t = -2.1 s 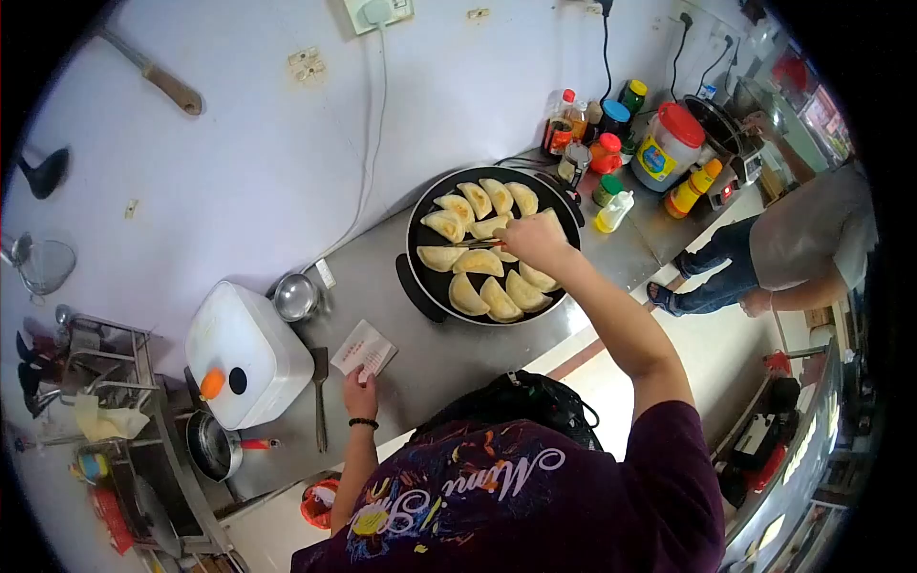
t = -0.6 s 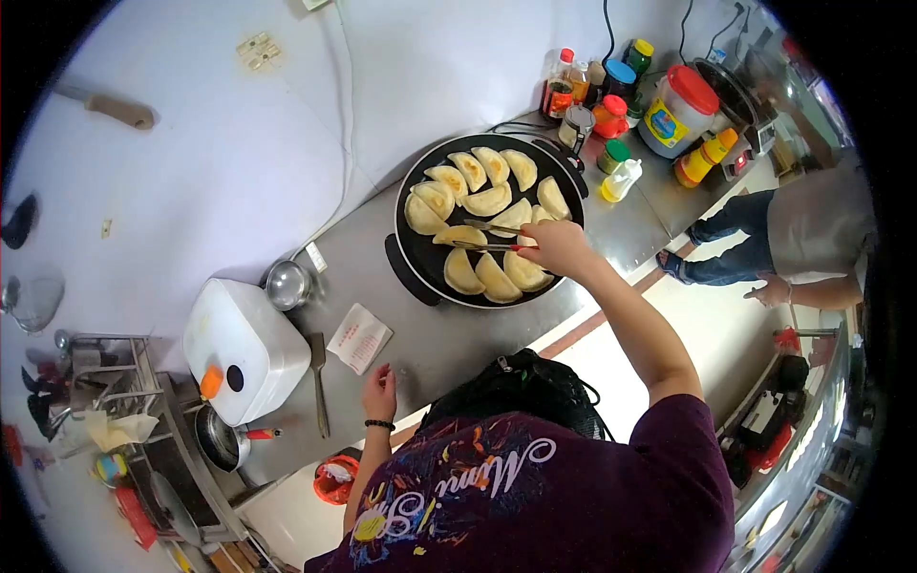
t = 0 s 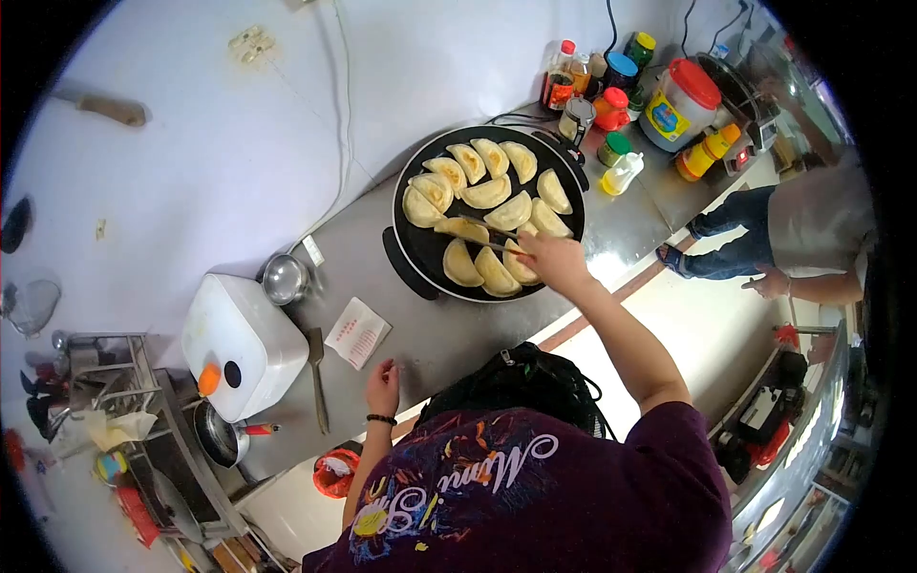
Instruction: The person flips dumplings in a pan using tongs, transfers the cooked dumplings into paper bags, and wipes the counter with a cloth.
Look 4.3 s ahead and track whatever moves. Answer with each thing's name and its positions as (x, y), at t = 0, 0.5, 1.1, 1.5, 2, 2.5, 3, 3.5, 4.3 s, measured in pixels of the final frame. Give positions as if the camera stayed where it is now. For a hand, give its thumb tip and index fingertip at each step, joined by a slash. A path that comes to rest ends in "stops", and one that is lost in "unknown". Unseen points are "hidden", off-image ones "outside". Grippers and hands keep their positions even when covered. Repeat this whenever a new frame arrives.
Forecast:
metal tongs with red handle: (499, 241) (527, 236) (483, 260) (511, 229) (504, 238) (519, 248) (498, 246) (390, 322) (228, 241)
white paper bag with red print: (357, 332) (357, 332) (357, 332) (357, 332) (357, 332) (357, 327) (359, 333) (351, 335) (221, 314)
half-moon dumpling: (463, 229) (459, 228) (459, 228) (458, 232) (464, 233) (457, 228) (452, 233) (349, 315) hidden
left hand: (396, 368)/(390, 361) (396, 372)/(392, 364) (402, 366)/(398, 359) (407, 366)/(403, 360) (409, 377)/(404, 370) (368, 338)/(358, 326) (356, 338)/(351, 334) (350, 342)/(346, 333) (210, 335)/(209, 332)
right hand: (520, 257)/(525, 238) (552, 248)/(550, 255) (507, 279)/(519, 269) (532, 231)/(543, 248) (533, 252)/(527, 232) (541, 255)/(547, 272) (526, 267)/(526, 259) (416, 330)/(416, 316) (284, 254)/(272, 207)

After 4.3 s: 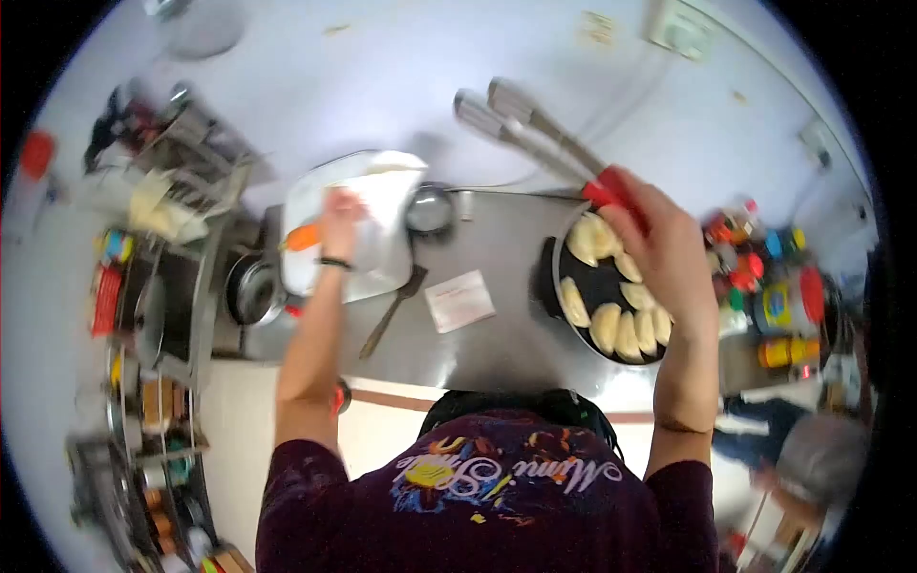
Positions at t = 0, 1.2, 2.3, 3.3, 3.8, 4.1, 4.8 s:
metal tongs with red handle: (562, 155) (622, 282) (648, 286) (623, 257) (650, 294) (627, 309) (658, 269)
white paper bag with red print: (380, 192) (337, 186) stops
half-moon dumpling: (582, 241) (589, 278) (607, 282) stops
half-moon dumpling: (602, 235) (602, 235) (602, 235) (596, 236) (590, 253) stops
left hand: (354, 201)/(352, 198) (515, 375)/(510, 370) (492, 352)/(489, 349) (481, 351)/(477, 348) (484, 353)/(479, 349) (486, 354)/(483, 350) (491, 349)/(487, 346)
right hand: (611, 209)/(619, 172) (636, 302)/(640, 294) (658, 302)/(653, 316) (631, 285)/(641, 273) (657, 311)/(659, 313) (638, 331)/(642, 332) (664, 285)/(663, 293)

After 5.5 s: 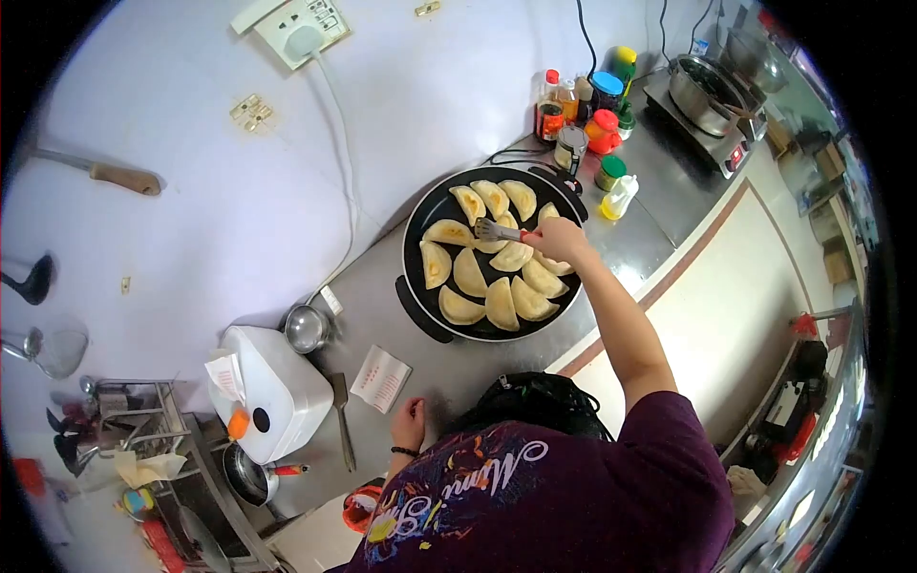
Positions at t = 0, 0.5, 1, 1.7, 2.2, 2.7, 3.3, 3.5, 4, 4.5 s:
metal tongs with red handle: (510, 235) (500, 224) (488, 217) (485, 220) (493, 224) (457, 249) (497, 226) (487, 239) (470, 241) (476, 224)
right hand: (524, 238)/(542, 248) (519, 226)/(539, 235) (505, 223)/(515, 223) (498, 238)/(512, 242) (509, 232)/(520, 237) (479, 250)/(492, 249) (510, 232)/(530, 244) (502, 241)/(520, 254) (495, 259)/(488, 234) (492, 231)/(503, 246)

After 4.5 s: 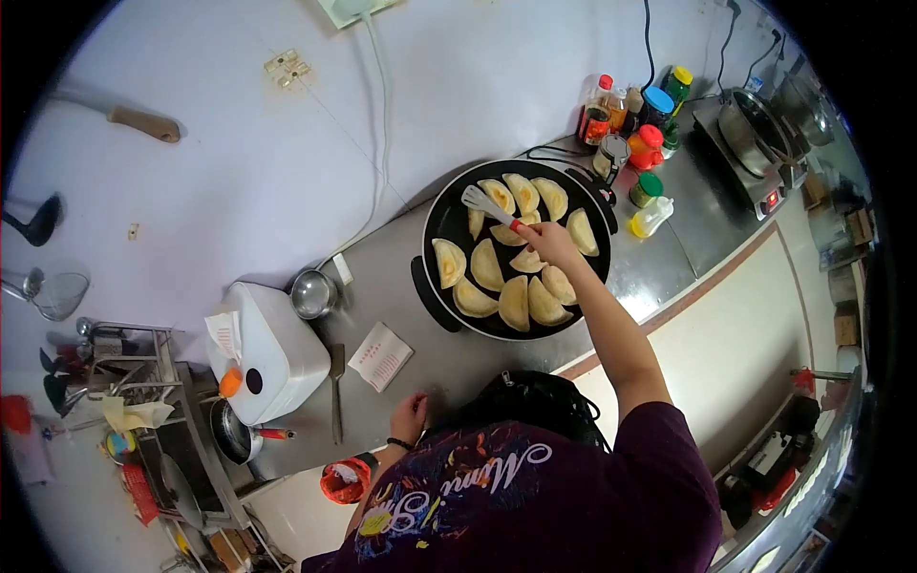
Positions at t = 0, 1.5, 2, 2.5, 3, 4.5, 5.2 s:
metal tongs with red handle: (504, 218) (546, 228) (525, 223) (526, 217) hidden (508, 196) (461, 246)
half-moon dumpling: (497, 195) (498, 198) (497, 200) (502, 192) hidden (498, 202) (429, 245)
left hand: (425, 401)/(423, 397) (417, 402)/(415, 399) (415, 401)/(415, 398) (418, 395)/(417, 395) (375, 351)/(370, 338) (380, 365)/(377, 357) (375, 368)/(374, 362)
right hand: (520, 228)/(528, 245) (554, 226)/(565, 252) (538, 243)/(545, 225) (535, 235)/(545, 237) (504, 202)/(509, 200) (519, 198)/(536, 188) (489, 242)/(501, 242)

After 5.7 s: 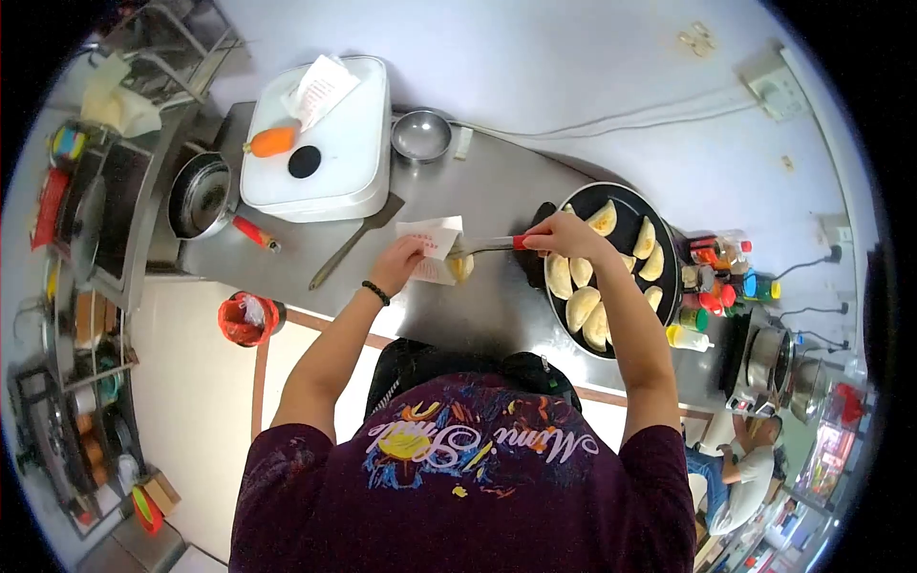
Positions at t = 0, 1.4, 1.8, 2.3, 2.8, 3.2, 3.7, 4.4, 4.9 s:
metal tongs with red handle: (499, 244) (677, 336) (641, 320) (603, 266) (642, 285) (665, 329) (666, 350) (643, 360) (638, 347)
white paper bag with red print: (321, 90) (321, 90) (321, 90) (321, 90) (321, 90) (321, 90) (304, 99) (320, 84) (474, 120)
white paper bag with red print: (431, 246) (324, 89) (324, 89) (324, 89) (324, 89) (324, 89) (321, 93) (329, 85) (483, 118)
small steel bowl: (421, 136) (421, 136) (437, 169) (264, 284) (254, 267) stops
flat spatula: (357, 238) (357, 238) (357, 238) (357, 238) (364, 229) (370, 259) stops
left hand: (421, 254)/(422, 248) (439, 155)/(441, 175) (433, 188)/(442, 192) (264, 305)/(274, 307) (342, 266)/(331, 250) (378, 224)/(369, 221) (293, 72)/(280, 80) (332, 61)/(332, 62) (463, 94)/(466, 101)
right hand: (528, 244)/(528, 242) (680, 381)/(661, 382) (652, 360)/(637, 357) (626, 308)/(610, 313) (652, 325)/(637, 324) (669, 362)/(650, 361) (667, 385)/(648, 387) (642, 400)/(628, 394) (638, 391)/(626, 383)

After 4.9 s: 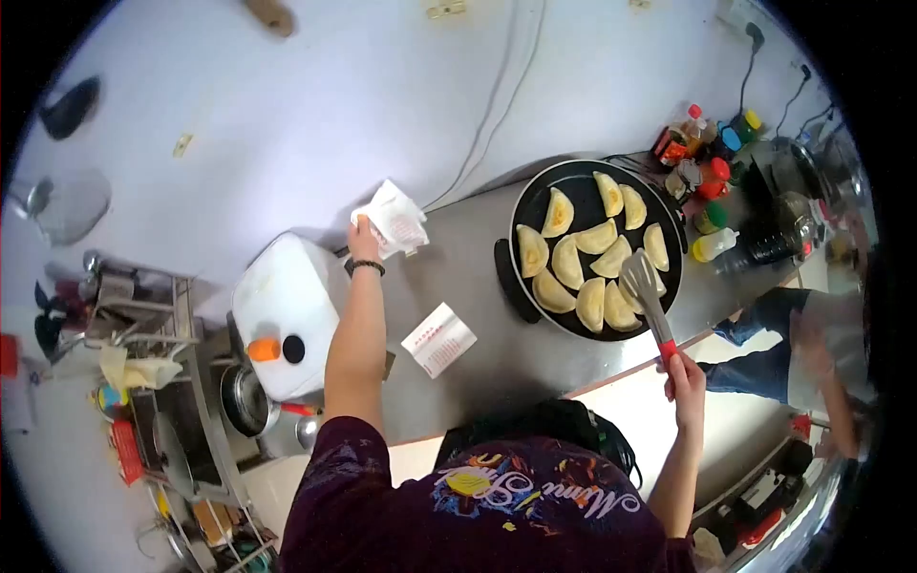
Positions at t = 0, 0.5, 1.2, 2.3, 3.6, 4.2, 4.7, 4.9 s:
metal tongs with red handle: (653, 312) (697, 302) (633, 218) (658, 213) (518, 356) (575, 308) (676, 252) (669, 265)
left hand: (362, 213)/(371, 213) (389, 242)/(382, 237) (459, 378)/(461, 375) (461, 358)/(457, 354) (528, 359)/(528, 348) (593, 334)/(586, 323) (465, 366)/(466, 362) (450, 372)/(453, 366)
right hand: (676, 356)/(664, 353) (705, 345)/(703, 338) (641, 231)/(632, 238) (670, 248)/(673, 237) (678, 226)/(674, 205) (606, 346)/(598, 306) (683, 268)/(681, 278) (673, 261)/(670, 278)

